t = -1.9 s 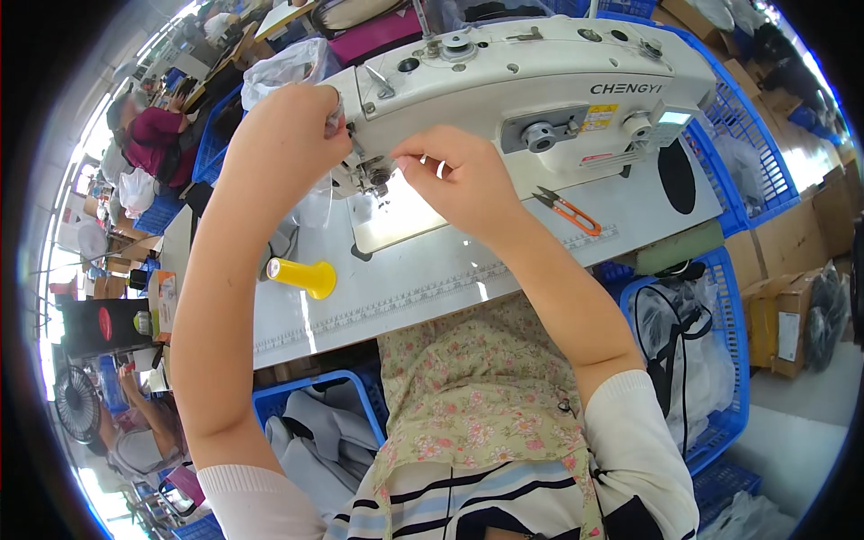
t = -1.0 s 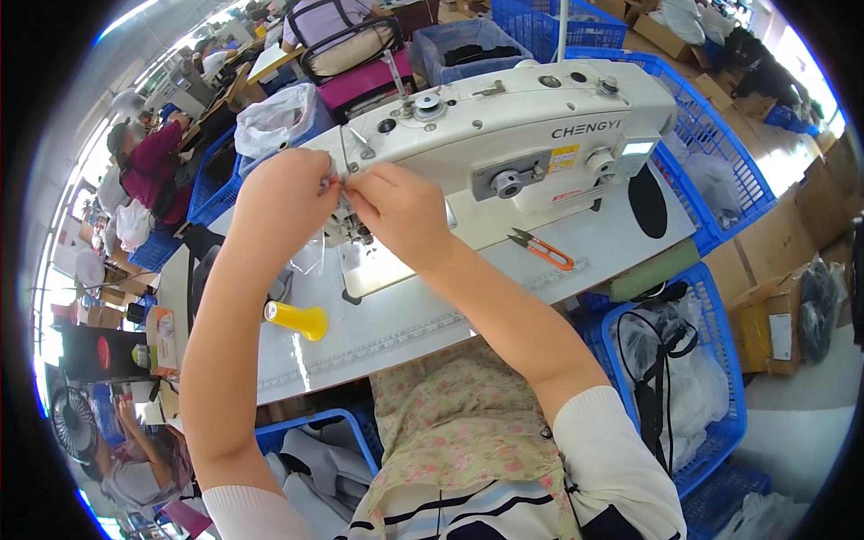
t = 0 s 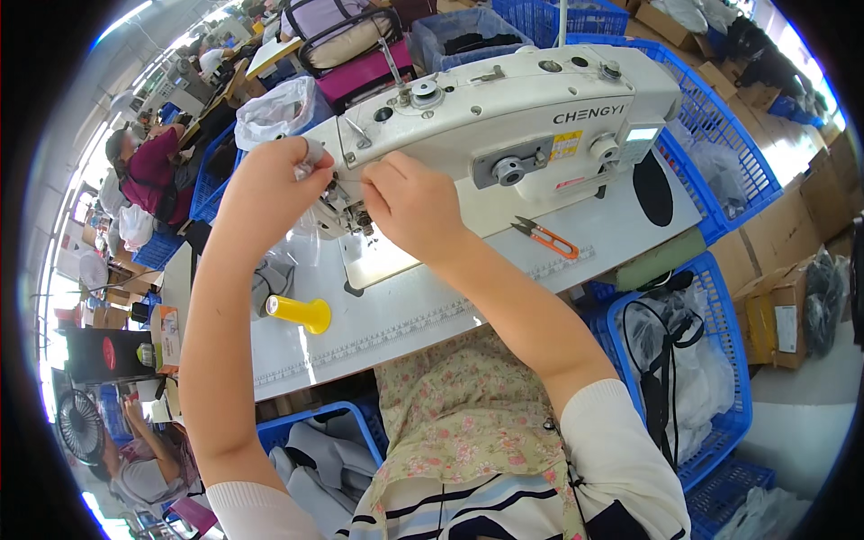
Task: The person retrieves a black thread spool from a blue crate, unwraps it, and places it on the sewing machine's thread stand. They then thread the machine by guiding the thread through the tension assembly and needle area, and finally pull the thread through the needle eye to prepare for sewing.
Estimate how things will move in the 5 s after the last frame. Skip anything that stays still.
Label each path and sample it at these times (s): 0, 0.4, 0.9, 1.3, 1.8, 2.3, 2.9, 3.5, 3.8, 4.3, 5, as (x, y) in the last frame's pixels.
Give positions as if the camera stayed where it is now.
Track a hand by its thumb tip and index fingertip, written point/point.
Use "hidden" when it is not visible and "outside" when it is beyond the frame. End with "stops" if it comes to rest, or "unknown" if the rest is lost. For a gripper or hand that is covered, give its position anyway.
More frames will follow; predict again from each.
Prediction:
clear plastic wrapper: (302, 239) (287, 227) (280, 248) (282, 256) (285, 247) (373, 336) (389, 320) (372, 316) (363, 289) (374, 263) (374, 253)
black sewing thread: (348, 180) (379, 180) (410, 190) (424, 192) (467, 205) (410, 266) (410, 271) (403, 263) (377, 221) (365, 199) (360, 201)
left hand: (320, 177)/(317, 168) (306, 166)/(305, 154) (292, 184)/(289, 172) (303, 190)/(302, 178) (303, 179)/(300, 173) (396, 272)/(394, 271) (402, 260)/(403, 263) (393, 264)/(396, 271) (365, 235)/(373, 238) (357, 219)/(368, 213) (355, 212)/(362, 217)
right hand: (368, 186)/(370, 183) (408, 187)/(409, 185) (444, 189)/(447, 185) (461, 192)/(465, 191) (499, 203)/(505, 204) (429, 260)/(428, 257) (412, 279)/(413, 274) (403, 243)/(401, 248) (384, 211)/(384, 211) (366, 193)/(366, 189) (368, 201)/(365, 196)

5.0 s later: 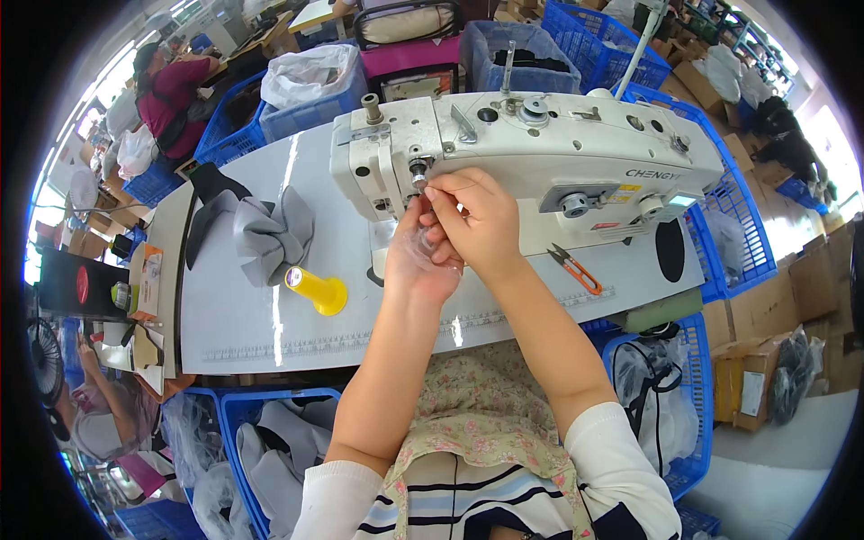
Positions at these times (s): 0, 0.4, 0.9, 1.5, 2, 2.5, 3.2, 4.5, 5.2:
clear plastic wrapper: (423, 246) (413, 243) (443, 303) (452, 341) (461, 340) (451, 337) (435, 295) (410, 304) hidden
black sewing thread: (425, 189) (415, 191) (440, 212) (437, 240) (452, 253) (443, 232) (433, 230) (437, 233) (446, 223)
left hand: (411, 198)/(423, 207) (409, 198)/(423, 206) (442, 250)/(450, 257) (459, 286)/(459, 292) (467, 291)/(463, 297) (459, 283)/(454, 293) (454, 288)/(446, 284) (431, 302)/(426, 292) (413, 229)/(402, 228)
right hand: (438, 192)/(437, 186) (428, 199)/(431, 189) (445, 223)/(449, 210) (444, 248)/(435, 236) (461, 256)/(450, 247) (454, 233)/(441, 227) (443, 227)/(437, 232) (444, 229)/(439, 234) (449, 228)/(446, 230)

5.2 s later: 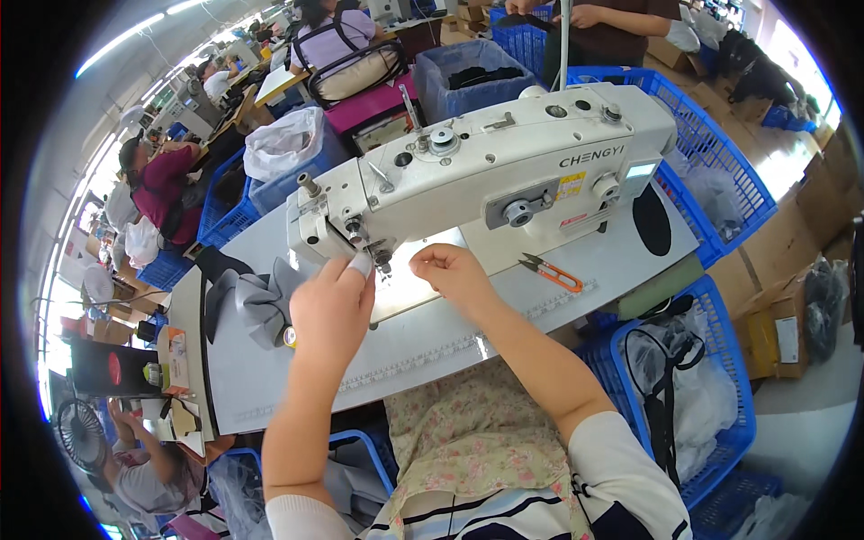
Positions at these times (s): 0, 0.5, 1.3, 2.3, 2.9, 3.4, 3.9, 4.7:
black sewing thread: (405, 263) (392, 260) (381, 263) (377, 264) (385, 258) (376, 264) (381, 252) (399, 270)
left hand: (372, 277)/(362, 278) (367, 267)/(360, 264) (369, 255)/(355, 268) (338, 343)/(339, 332) (358, 353)/(357, 346) (362, 359)/(362, 352) (367, 366)/(367, 357) (392, 322)/(404, 325)
right hand: (411, 266)/(412, 268) (396, 262)/(393, 263) (381, 268)/(380, 267) (392, 271)/(386, 265) (403, 259)/(392, 254) (398, 274)/(387, 261) (401, 266)/(388, 249) (417, 270)/(405, 268)

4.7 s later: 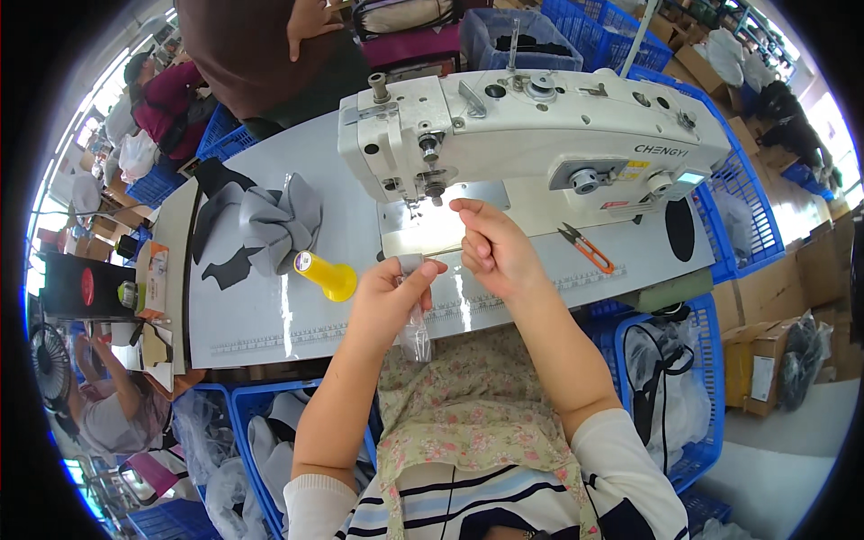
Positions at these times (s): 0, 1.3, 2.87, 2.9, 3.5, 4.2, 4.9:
clear plastic wrapper: (414, 333) (347, 233) (355, 209) (355, 209) (356, 211) (328, 190) (408, 351)
black sewing thread: (448, 208) (400, 175) (357, 144) (358, 144) (375, 122) (439, 123) (402, 216)
left hand: (431, 263)/(439, 269) (375, 185)/(369, 182) (363, 150)/(353, 135) (363, 151)/(353, 136) (361, 151)/(353, 135) (328, 115)/(335, 118) (414, 300)/(406, 304)
right hand: (468, 213)/(453, 208) (424, 175)/(434, 179) (390, 126)/(399, 116) (392, 127)/(401, 116) (416, 134)/(415, 122) (458, 138)/(459, 142) (408, 234)/(400, 233)

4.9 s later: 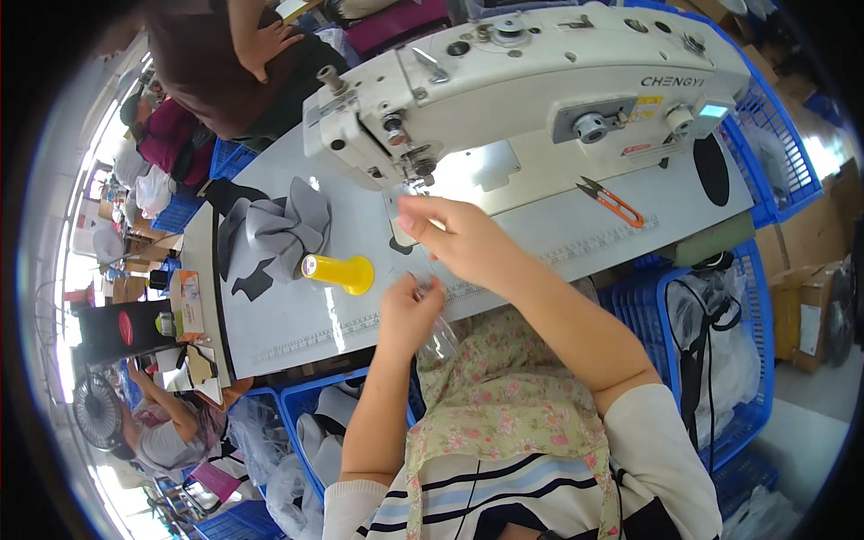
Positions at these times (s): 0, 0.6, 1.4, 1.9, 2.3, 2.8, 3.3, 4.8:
clear plastic wrapper: (435, 335) (427, 345) (407, 232) (406, 238) (418, 253) (438, 221) (422, 233) hidden
black sewing thread: (398, 201) (402, 182) (409, 208) (415, 212) (422, 227) (441, 206) (411, 202) (434, 204)
left hand: (434, 281)/(428, 286) (427, 298)/(426, 294) (395, 177)/(391, 178) (394, 182)/(393, 181) (408, 202)/(416, 207) (422, 180)/(426, 186) (434, 222)/(435, 235) (357, 298)/(357, 290)
right hand: (405, 220)/(401, 218) (410, 180)/(402, 201) (415, 218)/(423, 233) (424, 230)/(437, 237) (431, 241)/(444, 243) (460, 230)/(455, 217) (449, 218)/(429, 210) (451, 214)/(436, 207)

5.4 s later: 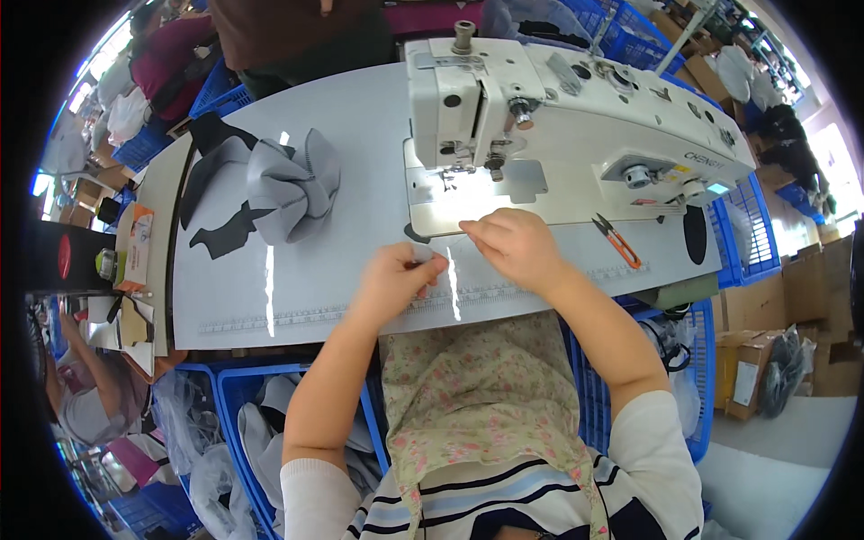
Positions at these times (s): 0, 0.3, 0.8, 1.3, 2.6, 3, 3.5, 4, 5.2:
black sewing thread: (459, 224) (477, 227) (439, 257) (460, 187) (456, 178) (456, 178) (455, 176) stops
left hand: (441, 264)/(436, 262) (422, 258)/(429, 273) (435, 252)/(434, 269) (430, 181)/(428, 190) (443, 170)/(442, 178) (445, 170)/(445, 175) (449, 170)/(447, 174) (441, 177)/(434, 184) (437, 170)/(428, 172)
right hand: (479, 239)/(467, 227) (496, 239)/(484, 227) (448, 262)/(441, 254) (470, 189)/(478, 193) (471, 176)/(472, 184) (467, 182)/(470, 190) (468, 179)/(467, 184) (469, 182)/(474, 183) (465, 186)/(469, 185)

